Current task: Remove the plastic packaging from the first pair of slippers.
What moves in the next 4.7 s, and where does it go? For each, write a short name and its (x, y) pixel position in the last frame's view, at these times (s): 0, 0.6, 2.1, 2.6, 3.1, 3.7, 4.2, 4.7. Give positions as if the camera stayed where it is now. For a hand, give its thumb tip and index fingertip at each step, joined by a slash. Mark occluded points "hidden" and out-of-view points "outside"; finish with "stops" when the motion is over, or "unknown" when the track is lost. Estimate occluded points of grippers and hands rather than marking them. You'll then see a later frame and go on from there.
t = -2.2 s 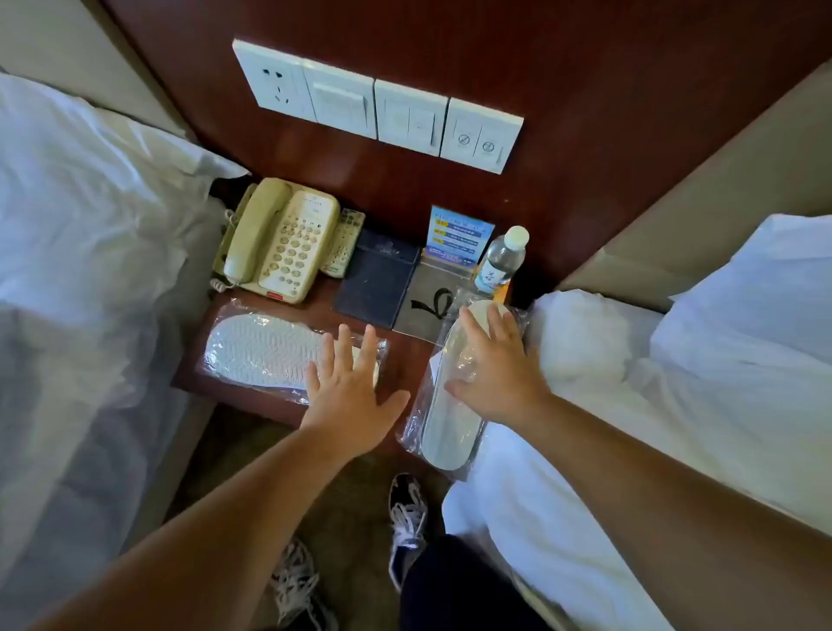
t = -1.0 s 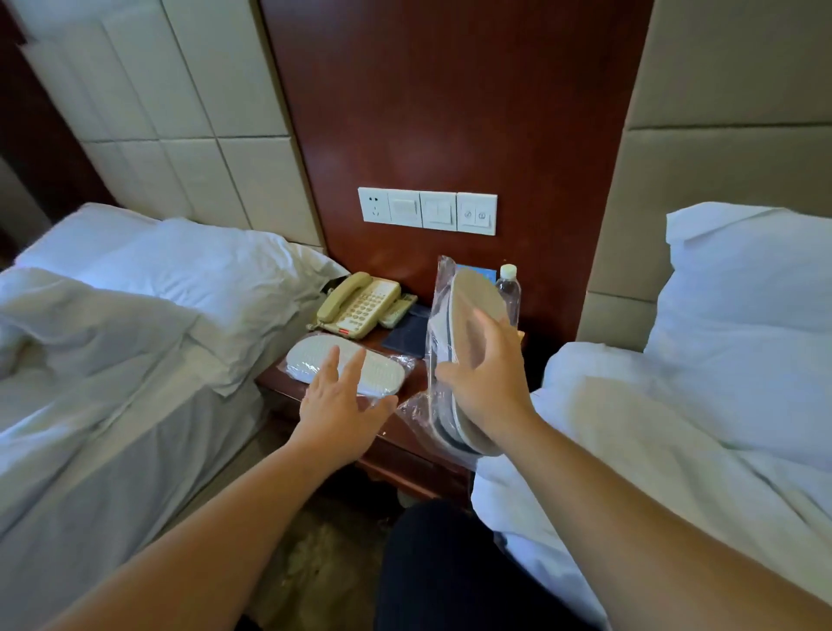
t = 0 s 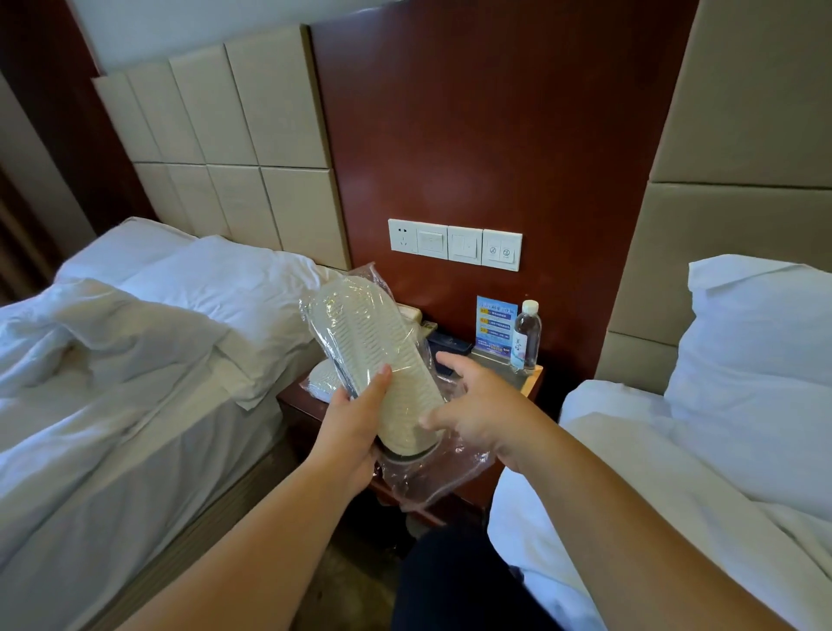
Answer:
pair of white slippers with dark trim: (377, 364) (361, 362) (346, 417) (361, 451) (384, 451) (414, 457) (465, 403) (487, 409)
clear plastic slipper bag: (393, 390) (375, 398) (292, 417) (285, 407) (298, 391) (304, 353) (366, 391) (466, 453)
left hand: (392, 371)/(386, 370) (354, 355)/(358, 364) (304, 372)/(308, 367) (300, 377)/(300, 385) (338, 413)/(334, 417) (330, 389)/(321, 387) (375, 410)/(355, 396) (474, 438)/(443, 412)
right hand: (414, 425)/(429, 351) (452, 393)/(453, 387) (381, 476)/(391, 419) (391, 496)/(384, 457) (409, 491)/(406, 467) (455, 500)/(445, 471) (507, 444)/(489, 425) (510, 417)/(511, 403)

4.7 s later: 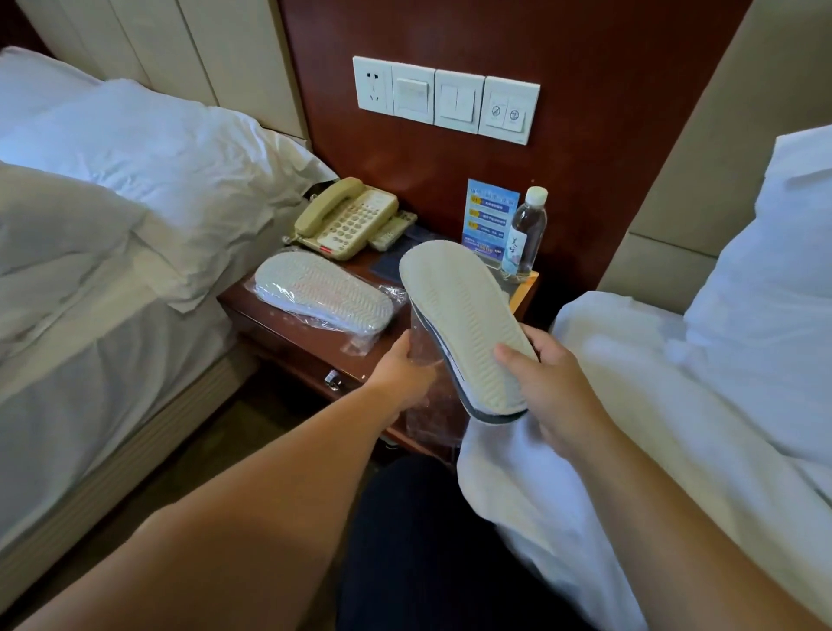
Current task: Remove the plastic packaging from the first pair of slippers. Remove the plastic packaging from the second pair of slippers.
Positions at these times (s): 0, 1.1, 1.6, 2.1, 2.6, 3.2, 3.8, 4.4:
pair of white slippers with dark trim: (468, 329) (459, 347) stops
clear plastic slipper bag: (435, 390) (391, 456) stops
clear plastic slipper bag: (325, 297) (303, 296) (302, 296) (239, 314) (174, 356) (131, 309) (73, 233) outside
white slipper with grey logo: (324, 291) (306, 290) (304, 291) (246, 309) (197, 340) (130, 280) (67, 183) outside
left hand: (449, 361)/(414, 327) (295, 359)/(261, 332) (290, 358)/(263, 334) (291, 286)/(301, 314) (275, 333)/(286, 343) (206, 285)/(224, 288) (163, 238)/(190, 235) (128, 207)/(159, 210)
right hand: (497, 343)/(499, 324) (365, 319)/(387, 280) (341, 334)/(379, 310) (335, 344)/(325, 318) (282, 363)/(296, 362) (379, 341)/(416, 285) (399, 213)/(396, 210) (292, 264)/(288, 244)

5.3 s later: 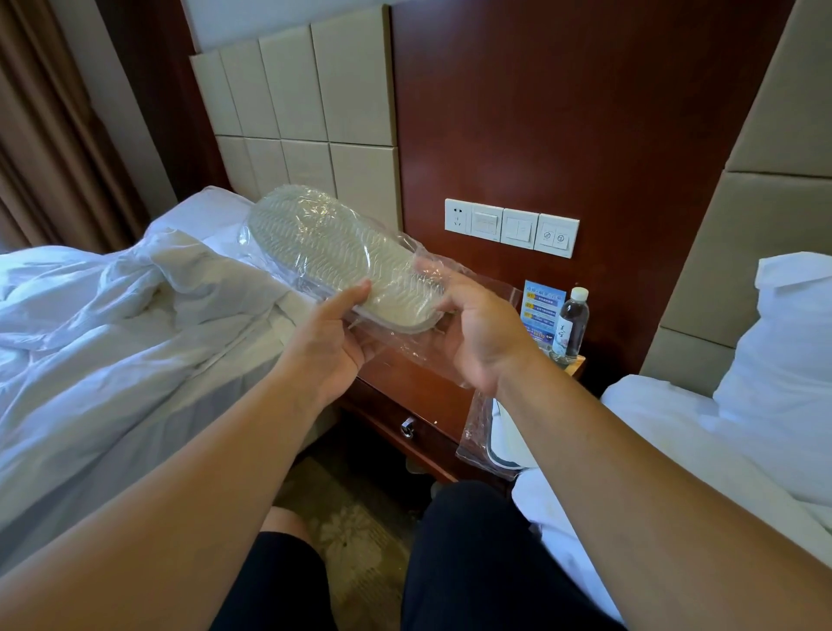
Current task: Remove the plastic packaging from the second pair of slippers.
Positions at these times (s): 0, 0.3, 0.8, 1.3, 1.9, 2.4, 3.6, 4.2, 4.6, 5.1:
clear plastic slipper bag: (361, 271) (341, 279) (319, 278) (273, 268) (290, 257) (269, 245) (361, 255) (471, 281) (406, 342) (406, 342)
white slipper with grey logo: (346, 258) (350, 275) (362, 293) (368, 308) (385, 311) (387, 314) (449, 344) (520, 327) (518, 337) (483, 317)
white slipper with grey logo: hidden hidden hidden hidden hidden hidden hidden (491, 334) (488, 338) (471, 316)
left hand: (376, 287)/(377, 294) (359, 282)/(352, 283) (339, 273)/(340, 279) (316, 268)/(309, 278) (368, 286)/(368, 291) (351, 277)/(349, 284) (359, 300)/(359, 305) (411, 366)/(407, 357) (435, 375)/(420, 390) (452, 334)/(448, 333)
right hand: (428, 299)/(410, 265) (409, 323)/(418, 277) (405, 339)/(414, 291) (406, 342)/(414, 302) (415, 343)/(417, 306) (424, 348)/(421, 312) (489, 369)/(476, 340) (548, 345)/(545, 343) (541, 351)/(539, 352) (495, 339)/(506, 333)

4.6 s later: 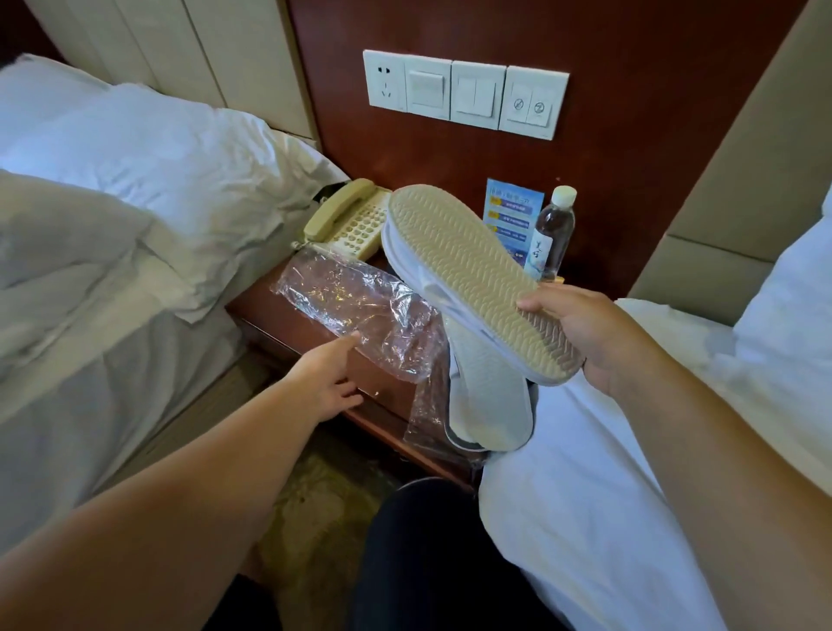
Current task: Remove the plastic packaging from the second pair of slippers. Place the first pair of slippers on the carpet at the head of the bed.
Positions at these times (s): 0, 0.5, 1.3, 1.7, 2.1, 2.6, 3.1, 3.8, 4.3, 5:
white slipper with grey logo: (481, 281) (424, 257) (258, 196) (131, 191) (86, 212) (114, 223) (98, 230) (29, 134) (73, 131) (60, 101)
white slipper with grey logo: (435, 286) (402, 263) (296, 191) (330, 182) (330, 189) (294, 184) (201, 140) (292, 91) (281, 126) (189, 133)
left hand: (368, 336)/(353, 351) (379, 287)/(374, 283) (308, 279)/(290, 228) (139, 306)/(159, 225) (96, 321)/(101, 237) (110, 327)/(124, 240) (35, 152)/(88, 138) outside (29, 205)/outside (141, 184)/(154, 225)
right hand: (517, 302)/(513, 302) (446, 294)/(463, 277) (307, 312)/(321, 228) (374, 303)/(342, 220) (347, 270)/(333, 217) (330, 258)/(301, 212) (243, 220)/(204, 180) (312, 250)/(301, 149) (304, 280)/(283, 187) outside/(105, 102)

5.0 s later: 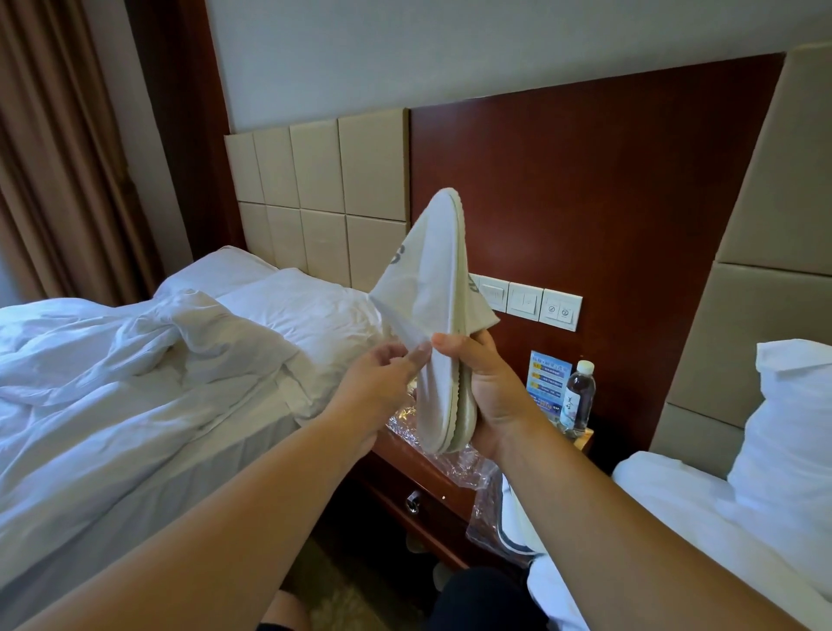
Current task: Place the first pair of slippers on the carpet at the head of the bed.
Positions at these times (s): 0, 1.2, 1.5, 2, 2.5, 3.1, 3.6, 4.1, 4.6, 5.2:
white slipper with grey logo: (426, 319) (388, 344) (385, 361) (406, 354) (400, 364) (354, 359) (350, 346) (361, 348) (376, 355) (423, 393)
white slipper with grey logo: (469, 332) (434, 355) (433, 368) (449, 331) (443, 329) (441, 352) (456, 330) (449, 346) (465, 353) (483, 323)
left hand: (428, 339)/(420, 352) (375, 311)/(385, 316) (381, 332)/(386, 342) (391, 334)/(418, 328) (385, 342)/(399, 343) (359, 370)/(354, 366) (364, 364)/(343, 361) (368, 367)/(361, 368) (383, 386)/(378, 404) (358, 277)/(355, 268)
right hand: (429, 342)/(433, 319) (420, 318)/(382, 323) (414, 321)/(403, 337) (428, 306)/(427, 271) (433, 259)/(402, 270) (441, 342)/(419, 328) (452, 346)/(459, 355) (438, 357)/(433, 369) (397, 359)/(418, 361) (442, 347)/(447, 371)

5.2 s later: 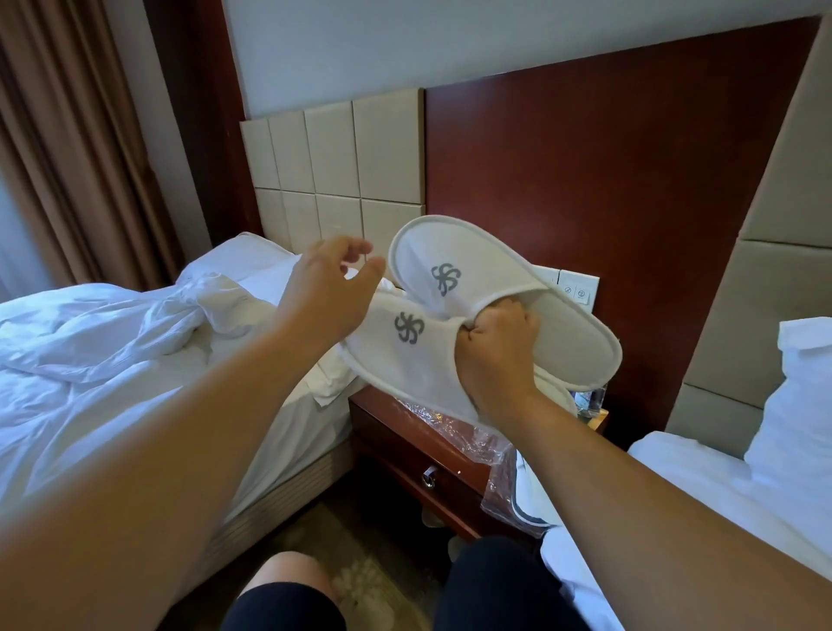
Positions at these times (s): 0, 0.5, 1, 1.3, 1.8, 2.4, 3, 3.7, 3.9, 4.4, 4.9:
white slipper with grey logo: (442, 364) (440, 381) (436, 383) (435, 383) (432, 386) (431, 381) (368, 382) (286, 427) (271, 420) (250, 430) (225, 461)
white slipper with grey logo: (501, 297) (476, 291) (472, 293) (469, 287) (463, 285) (441, 277) (295, 332) (127, 426) (113, 438) (99, 468) (42, 541)
left hand: (379, 253)/(375, 245) (336, 255)/(363, 309) (329, 257)/(357, 325) (325, 262)/(351, 325) (319, 264)/(346, 326) (394, 346)/(441, 283) (320, 374)/(319, 348) (179, 428)/(207, 366) (161, 460)/(195, 381) (126, 507)/(169, 419) (79, 565)/(106, 480)
right hand: (460, 320)/(465, 342) (442, 319)/(431, 304) (432, 320)/(417, 301) (429, 324)/(392, 302) (424, 331)/(404, 331) (416, 327)/(403, 337) (319, 357)/(334, 366) (290, 392)/(220, 372) (275, 390)/(210, 384) (220, 393)/(187, 416) (212, 470)/(123, 443)

